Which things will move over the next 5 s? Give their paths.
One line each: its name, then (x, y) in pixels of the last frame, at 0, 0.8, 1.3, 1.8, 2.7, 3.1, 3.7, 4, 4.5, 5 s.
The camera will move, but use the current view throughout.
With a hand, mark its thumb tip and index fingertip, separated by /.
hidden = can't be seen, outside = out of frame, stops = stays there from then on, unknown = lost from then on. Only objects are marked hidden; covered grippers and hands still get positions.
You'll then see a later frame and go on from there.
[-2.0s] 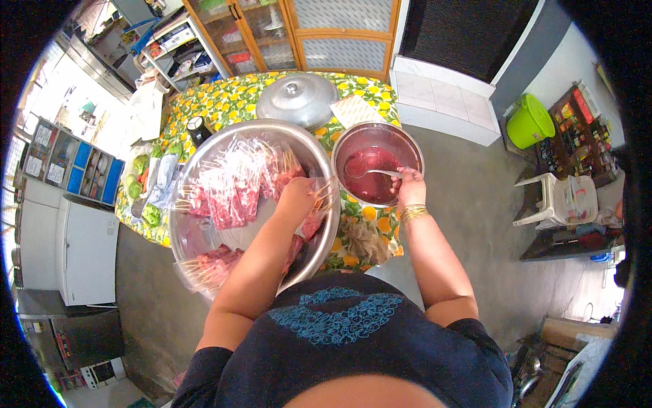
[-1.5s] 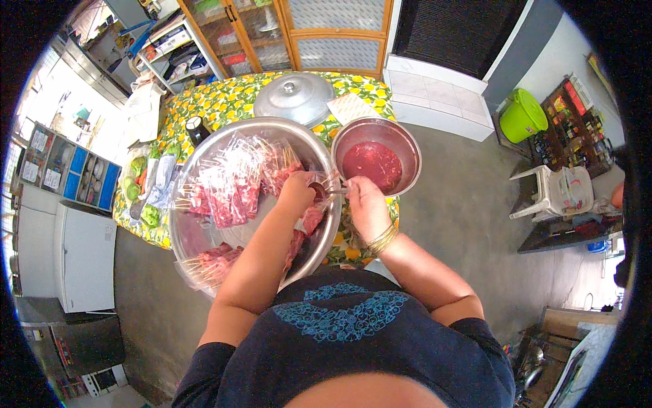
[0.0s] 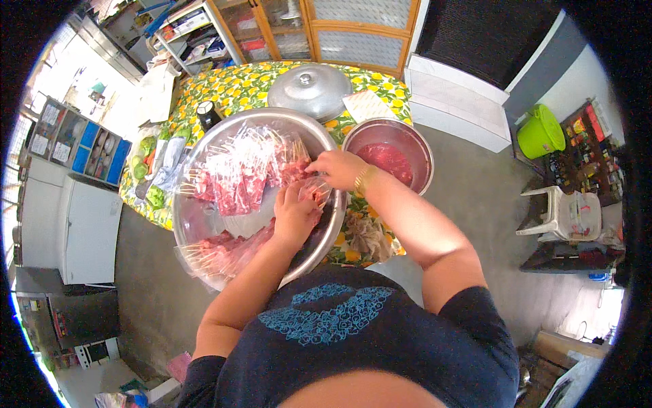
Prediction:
brown cloth rag: (368, 238) (356, 235) (320, 207) (325, 143) (370, 234) stops
plastic bag of meat skewers: (314, 194) (289, 213) (295, 211) (302, 204) (301, 210) (305, 202) (230, 212) (219, 240) (213, 249) (218, 246)
left hand: (316, 214)/(317, 208) (284, 226)/(282, 225) (290, 223)/(290, 221) (307, 219)/(306, 198) (308, 217)/(310, 213) (311, 219)/(312, 208) (204, 219)/(203, 214) (198, 238)/(200, 234) (192, 258)/(194, 253) (187, 271)/(183, 270)
right hand: (323, 178)/(313, 171) (362, 234)/(361, 222) (319, 193)/(311, 179) (327, 154)/(325, 143) (363, 218)/(356, 209) (304, 179)/(289, 180) (241, 194)/(242, 192) (233, 237)/(232, 233) (226, 257)/(226, 251) (246, 168)/(253, 162)

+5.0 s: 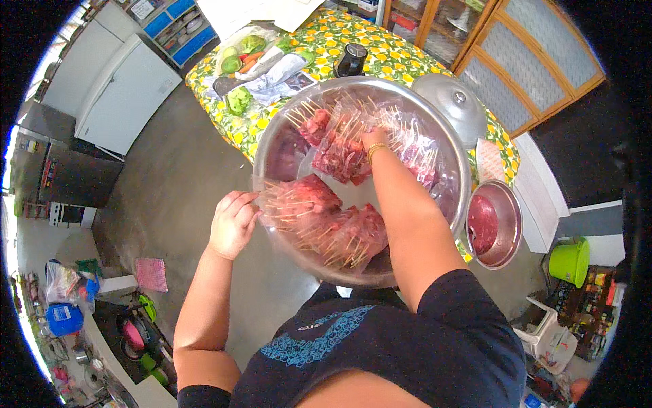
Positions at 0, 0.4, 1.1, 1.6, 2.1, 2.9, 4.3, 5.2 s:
small metal ladle: (472, 233) (472, 233) (472, 233) (472, 233) (477, 230) (474, 214) (478, 239) (490, 215)
plastic bag of meat skewers: (354, 151) (335, 132) (435, 217) (440, 233) (440, 223) (440, 230) (428, 232) (438, 230)
left hand: (257, 213)/(255, 210) (282, 193)/(278, 184) (425, 222)/(418, 218) (435, 220)/(428, 216) (436, 199)/(429, 198) (436, 212)/(427, 205) (433, 210)/(442, 201) (438, 215)/(444, 205)
right hand: (358, 135)/(366, 132) (352, 132)/(355, 131) (436, 201)/(432, 197) (469, 263)/(473, 245) (484, 237)/(483, 231) (491, 222)/(487, 221) (502, 250)/(502, 245) (508, 229)/(505, 227)

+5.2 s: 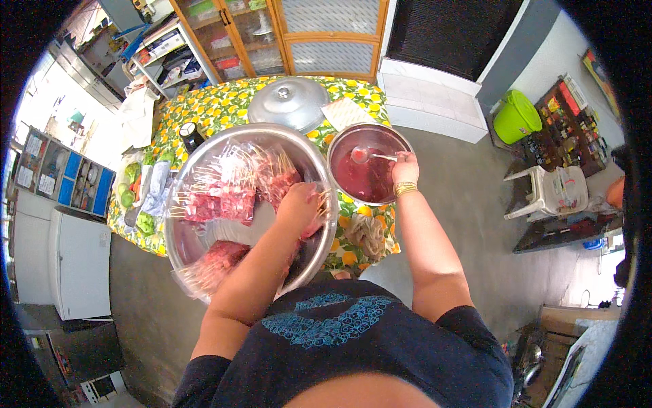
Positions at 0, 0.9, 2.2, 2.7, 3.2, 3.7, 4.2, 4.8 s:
small metal ladle: (376, 156) (373, 180) (376, 158) (367, 169) (372, 173) (324, 199) (375, 166) (361, 192)
plastic bag of meat skewers: (316, 212) (314, 217) (316, 214) (315, 213) (314, 213) (313, 217) (320, 210) (295, 211)
left hand: (311, 200)/(313, 188) (307, 205)/(312, 194) (311, 201)/(314, 187) (311, 198)/(311, 188) (306, 201)/(311, 186) (309, 202)/(318, 189) (325, 205)/(326, 195) (297, 223)/(298, 218)
right hand: (399, 153)/(396, 153) (402, 175)/(398, 175) (399, 152)/(397, 150) (391, 165)/(388, 165) (405, 169)/(400, 169) (335, 193)/(338, 188) (394, 161)/(393, 156) (358, 223)/(356, 216)

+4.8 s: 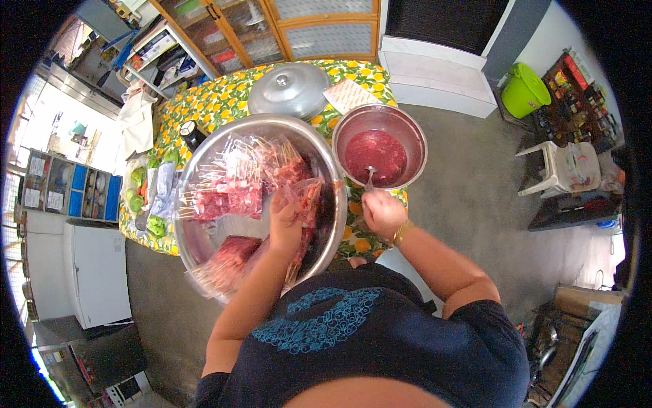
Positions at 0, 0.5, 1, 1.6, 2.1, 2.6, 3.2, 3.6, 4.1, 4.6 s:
brown cloth rag: (371, 224) (338, 196) (309, 187) (312, 177) (369, 213) (370, 223) stops
plastic bag of meat skewers: (303, 202) (295, 204) (281, 204) (290, 212) (289, 206) (286, 205) (211, 248) (209, 272) (225, 265) (224, 267)
left hand: (306, 213)/(307, 209) (285, 219)/(280, 200) (281, 223)/(277, 201) (287, 226)/(284, 201) (293, 212)/(284, 193) (275, 202)/(274, 197) (210, 241)/(211, 238) (208, 266)/(209, 258) (195, 297)/(195, 296) (223, 293)/(232, 294)
right hand: (369, 210)/(366, 203) (347, 206)/(339, 197) (313, 193)/(307, 186) (318, 180)/(315, 173) (371, 227)/(369, 222) (298, 164)/(280, 163) (240, 227)/(244, 226) (229, 250)/(232, 246) (241, 231)/(239, 225) (241, 236)/(241, 231)

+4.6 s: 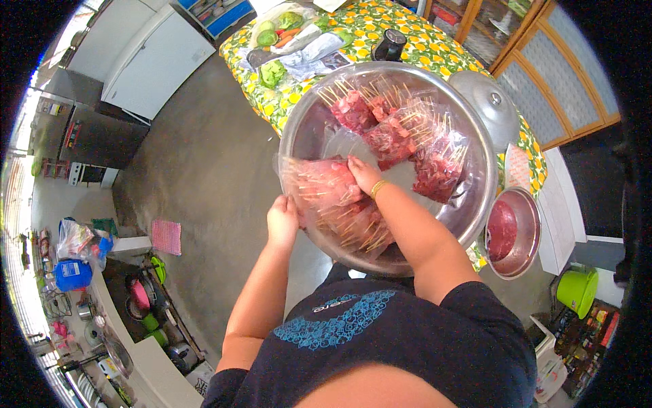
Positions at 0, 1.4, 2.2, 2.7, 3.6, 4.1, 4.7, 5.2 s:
small metal ladle: (489, 245) (489, 245) (489, 245) (489, 245) (494, 238) (510, 229) (503, 221) (503, 227)
plastic bag of meat skewers: (322, 181) (343, 188) stops
plastic bag of meat skewers: (397, 136) (415, 123) (451, 201) (472, 231) (464, 227) (454, 228) (471, 207) (504, 219)
left hand: (291, 197)/(296, 205) (304, 205)/(305, 206) (436, 195)/(432, 190) (464, 221)/(458, 219) (451, 233)/(457, 224) (441, 223)/(445, 220) (469, 189)/(473, 182) (501, 195)/(508, 183)
right hand: (349, 163)/(347, 157) (416, 132)/(418, 129) (454, 192)/(453, 185) (479, 233)/(481, 224) (493, 244)/(493, 244) (524, 236)/(518, 234) (512, 224)/(506, 223) (512, 234)/(507, 231)

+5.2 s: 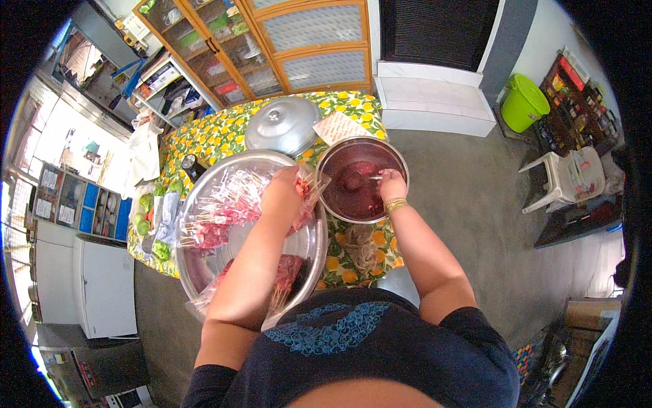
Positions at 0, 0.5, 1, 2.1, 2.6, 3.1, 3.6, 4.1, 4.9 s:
small metal ladle: (370, 178) (367, 180) (386, 164) (370, 169) (366, 177) (392, 160) (347, 168) (369, 170) (384, 168)
plastic bag of meat skewers: (308, 197) (318, 192) (324, 194) (317, 193) (319, 192) (325, 189) (323, 191) (316, 198) (324, 193)
left hand: (297, 184)/(298, 168) (307, 180)/(311, 161) (321, 175)/(328, 159) (316, 168)/(316, 151) (314, 171)/(318, 151) (324, 167)/(329, 155) (330, 166)/(327, 156) (316, 168)/(318, 148) (327, 171)/(329, 154)
right hand: (385, 172)/(380, 175) (386, 175)/(382, 175) (413, 158)/(408, 158) (384, 163)/(381, 164) (386, 171)/(381, 172) (419, 156)/(413, 155) (362, 158)/(360, 157) (383, 163)/(381, 164) (410, 165)/(403, 164)

